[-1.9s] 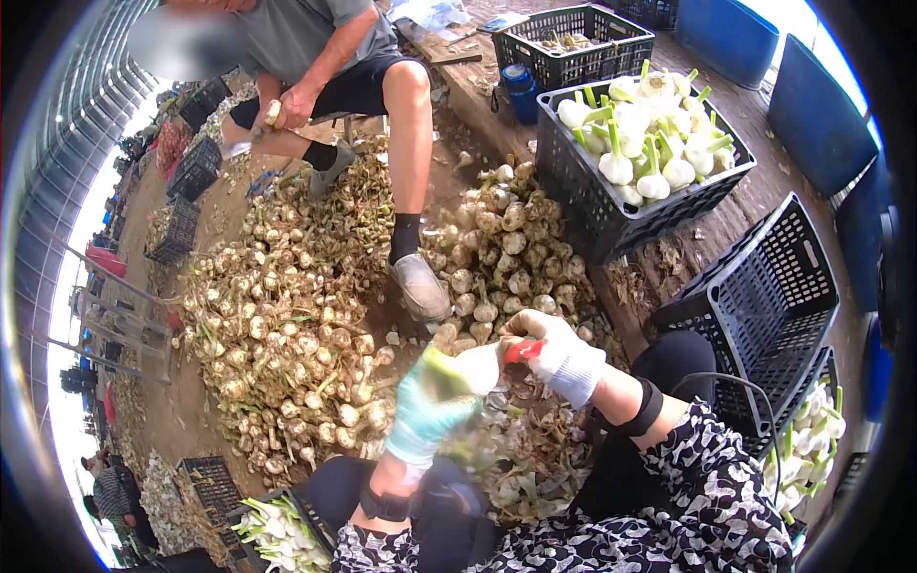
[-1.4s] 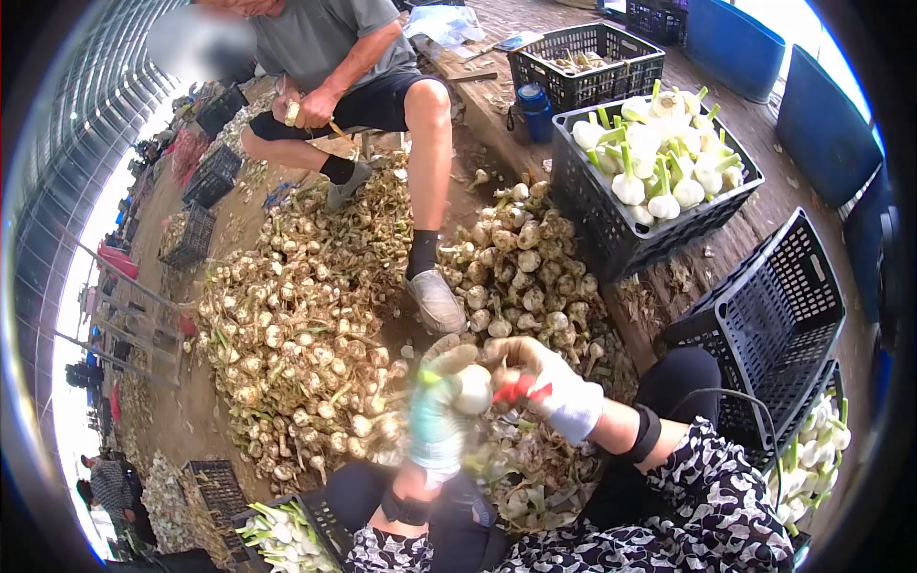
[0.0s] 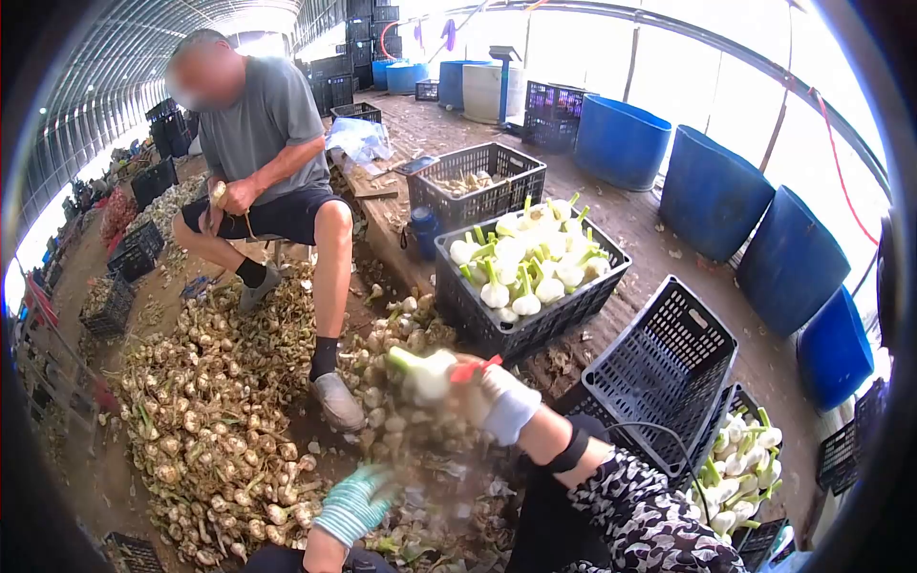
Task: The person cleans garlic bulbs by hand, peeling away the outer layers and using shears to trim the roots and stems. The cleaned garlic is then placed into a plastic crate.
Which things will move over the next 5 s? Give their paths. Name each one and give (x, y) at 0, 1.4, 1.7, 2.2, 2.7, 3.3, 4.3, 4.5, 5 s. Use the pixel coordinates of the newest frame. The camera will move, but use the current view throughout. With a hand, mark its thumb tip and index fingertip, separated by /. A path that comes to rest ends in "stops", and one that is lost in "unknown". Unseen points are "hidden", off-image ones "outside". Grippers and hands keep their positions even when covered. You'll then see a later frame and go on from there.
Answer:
red-handled cutting tool: (470, 371) hidden (385, 445) (402, 438) (397, 437) (401, 443) (434, 517) (415, 465) (410, 457)
garlic bulb with stem: hidden hidden (344, 455) (361, 442) (359, 437) (365, 443) (349, 446) (358, 451) (374, 452)
left hand: (394, 492)/(392, 475) (325, 465)/(315, 449) (321, 452)/(326, 444) (376, 452)/(352, 424) (386, 451)/(353, 416) (346, 432)/(360, 420) (358, 452)/(346, 422) (370, 462)/(358, 428) (386, 459)/(367, 425)
right hand: (450, 361)/(429, 356) (394, 472)/(398, 468) (362, 444)/(355, 433) (384, 428)/(378, 422) (386, 437)/(375, 417) (388, 440)/(382, 428) (430, 512)/(413, 513) (389, 463)/(391, 446) (391, 453)/(396, 446)

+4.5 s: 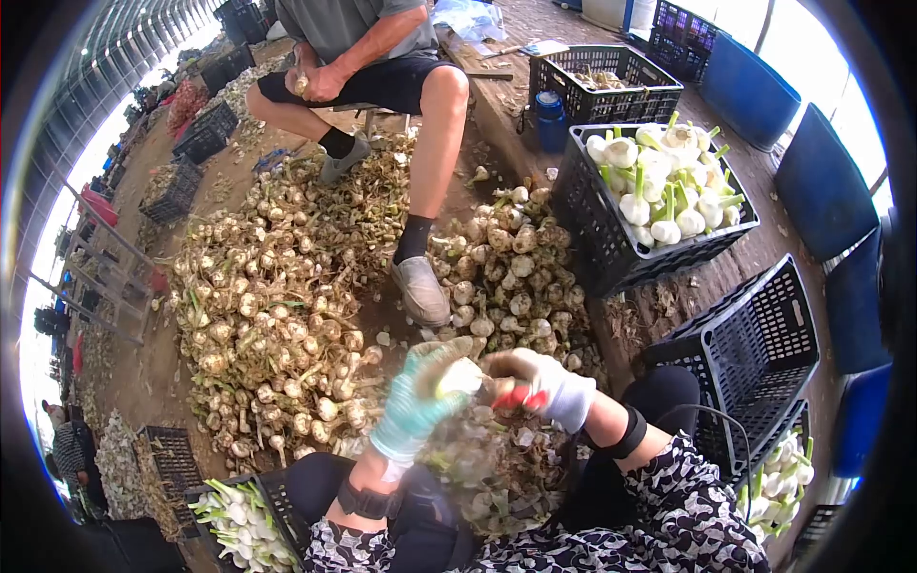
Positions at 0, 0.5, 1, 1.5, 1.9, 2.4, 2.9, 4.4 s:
red-handled cutting tool: (516, 397) (516, 391) (512, 381) (529, 360) (518, 424) (522, 436) (517, 447) (503, 379)
garlic bulb with stem: (460, 378) (476, 378) (459, 380) (462, 385) (459, 389) (443, 390) (454, 392) (195, 515)
left hand: (473, 395)/(465, 346) (489, 390)/(473, 342) (441, 359)/(457, 350) (447, 351)/(459, 343) (443, 353)/(455, 338) (420, 345)/(444, 336) (437, 345)/(457, 337) (199, 516)/(181, 510)
right hand: (488, 392)/(489, 366) (498, 383)/(502, 372) (497, 368)/(494, 368) (514, 344)/(520, 328) (492, 393)/(484, 350) (500, 433)/(490, 402) (509, 444)/(498, 430) (502, 377)/(494, 367)

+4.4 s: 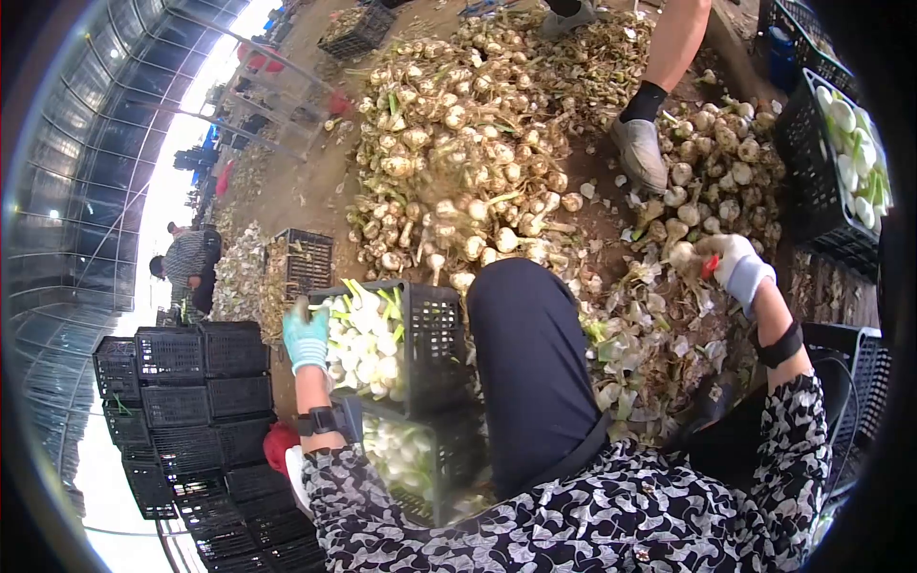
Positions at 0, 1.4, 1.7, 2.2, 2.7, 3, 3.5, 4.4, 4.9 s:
red-handled cutting tool: (709, 265) (737, 358) (736, 353) (718, 374) (768, 366) (744, 379) (713, 358) (703, 375) (715, 352)
garlic bulb with stem: (685, 258) (699, 344) (704, 345) (687, 327) (700, 349) (679, 344) (699, 370) (679, 359) (681, 363)
left hand: (323, 310)/(303, 301) (706, 378)/(686, 306) (712, 380)/(698, 309) (680, 317)/(689, 305) (695, 364)/(693, 309) (700, 360)/(676, 316) (708, 412)/(698, 315) (677, 382)/(679, 319) (678, 384)/(684, 326)
right hand: (710, 262)/(704, 249) (741, 350)/(718, 316) (734, 343)/(718, 326) (709, 358)/(713, 325) (765, 368)/(742, 357) (757, 370)/(715, 361) (707, 360)/(703, 324) (712, 355)/(719, 344) (712, 338)/(710, 322)

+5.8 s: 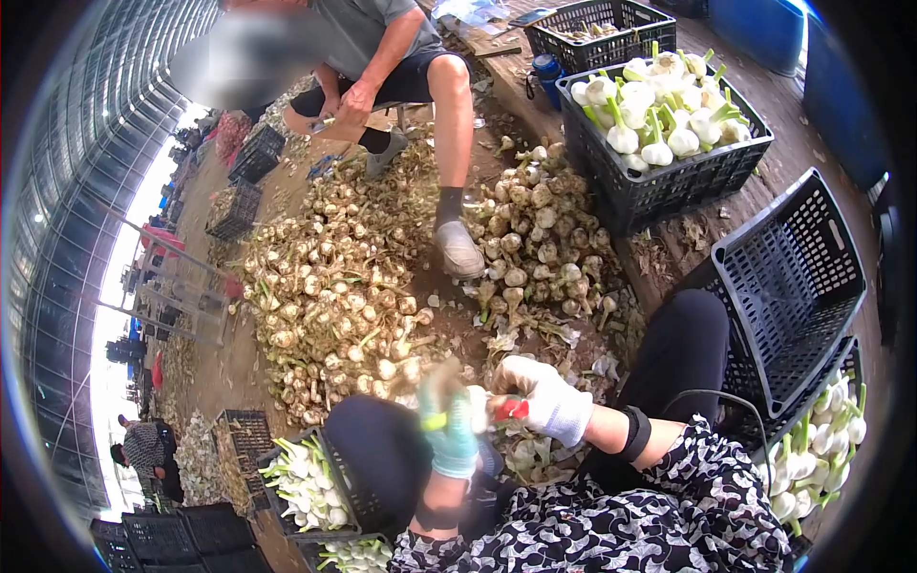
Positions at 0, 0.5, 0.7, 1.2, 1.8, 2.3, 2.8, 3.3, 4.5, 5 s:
red-handled cutting tool: (509, 408) (522, 375) (533, 354) (523, 356) (515, 419) (557, 431) (768, 145) (767, 110) (469, 335) (522, 299)
garlic bulb with stem: (473, 408) (480, 391) (466, 394) (449, 406) (443, 396) (524, 398) (761, 149) (753, 119) stops
left hand: (463, 392)/(455, 369) (457, 369)/(460, 352) (439, 378)/(445, 356) (407, 376)/(435, 361) (388, 374)/(427, 365) (486, 371)/(487, 335) (465, 297)/(468, 293) (456, 282)/(459, 275) (396, 290)/(407, 281) (430, 302)/(432, 275)
right hand: (495, 399)/(503, 394) (505, 364)/(504, 350) (514, 346)/(510, 334) (514, 353)/(507, 362) (496, 441)/(480, 438) (538, 404)/(516, 354) (760, 144)/(758, 140) (754, 104)/(750, 118) (444, 329)/(455, 275) (499, 286)/(509, 260)

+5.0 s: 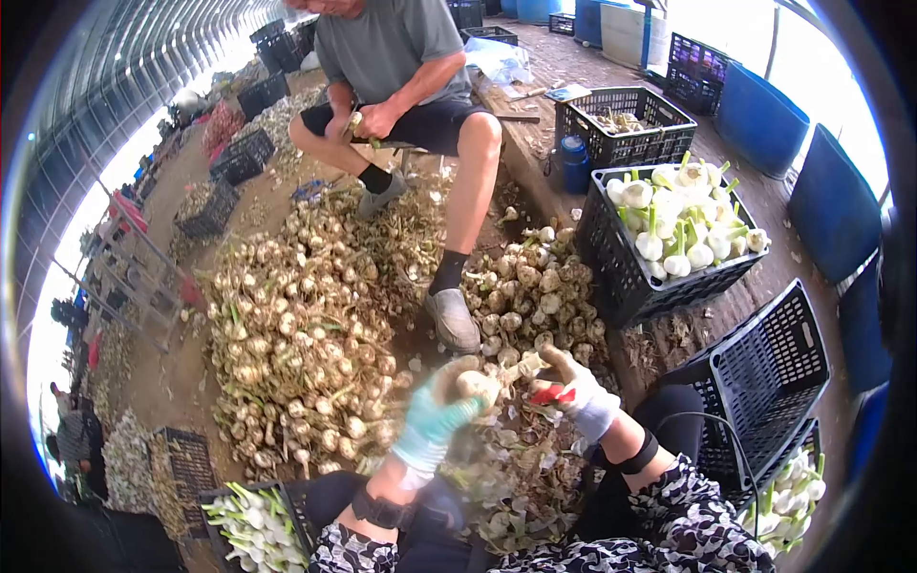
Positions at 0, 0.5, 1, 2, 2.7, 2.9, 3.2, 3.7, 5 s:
red-handled cutting tool: (552, 394) (541, 387) (556, 388) (577, 397) (548, 406) (550, 411) (544, 415) (532, 423) (520, 428)
garlic bulb with stem: (477, 388) (508, 387) (512, 381) (507, 391) (506, 405) (509, 408) (511, 407) (488, 402) (503, 413)
left hand: (490, 402)/(482, 368) (512, 405)/(515, 371) (518, 402)/(509, 366) (479, 373)/(508, 372) (527, 434)/(508, 377) (530, 434)/(511, 383) (529, 434)/(511, 385) (481, 379)/(488, 367) (493, 385)/(491, 365)
right hand: (535, 381)/(540, 353) (531, 373)/(524, 365) (556, 379)/(534, 375) (553, 448)/(539, 417) (532, 399)/(526, 387) (530, 403)/(520, 401) (531, 408)/(533, 396) (516, 411)/(522, 401) (512, 420)/(502, 370)

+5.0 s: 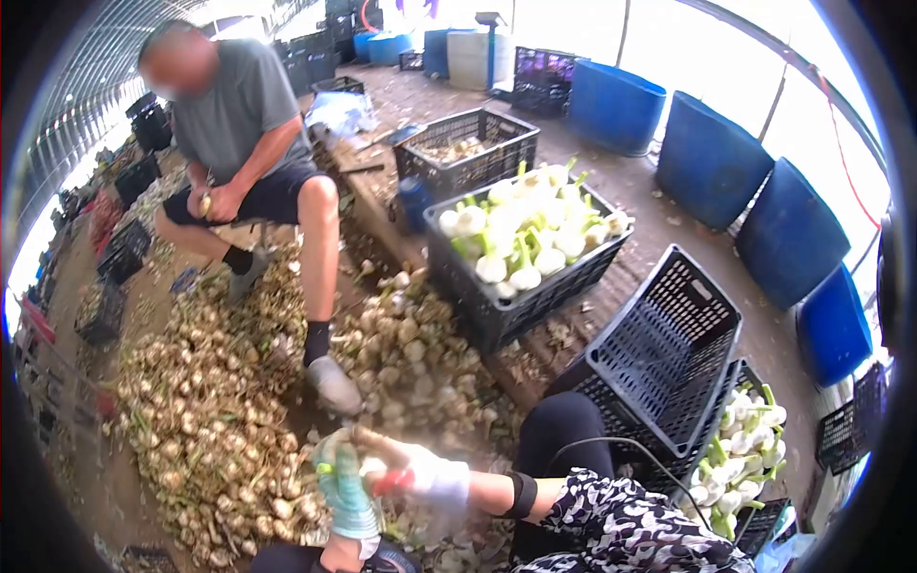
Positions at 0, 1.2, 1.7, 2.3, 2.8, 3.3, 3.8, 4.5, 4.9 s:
red-handled cutting tool: (391, 481) (429, 418) (413, 432) (382, 458) (400, 440) (400, 436) (399, 440) (412, 451) (416, 458)
small garlic bulb with stem: hidden hidden hidden (351, 457) (358, 439) (364, 439) (367, 442) (375, 449) (376, 455)
left hand: (343, 450)/(345, 430) (279, 437)/(285, 425) (255, 443)/(260, 432) (317, 452)/(322, 438) (359, 440)/(356, 419) (365, 445)/(352, 422) (364, 456)/(354, 425) (372, 458)/(374, 430) (377, 461)/(378, 441)
right hand: (377, 477)/(359, 431) (427, 426)/(421, 415) (394, 482)/(376, 466) (370, 456)/(353, 442) (381, 431)/(375, 427) (382, 432)/(376, 427) (383, 437)/(378, 430) (391, 437)/(382, 424) (392, 448)/(385, 432)

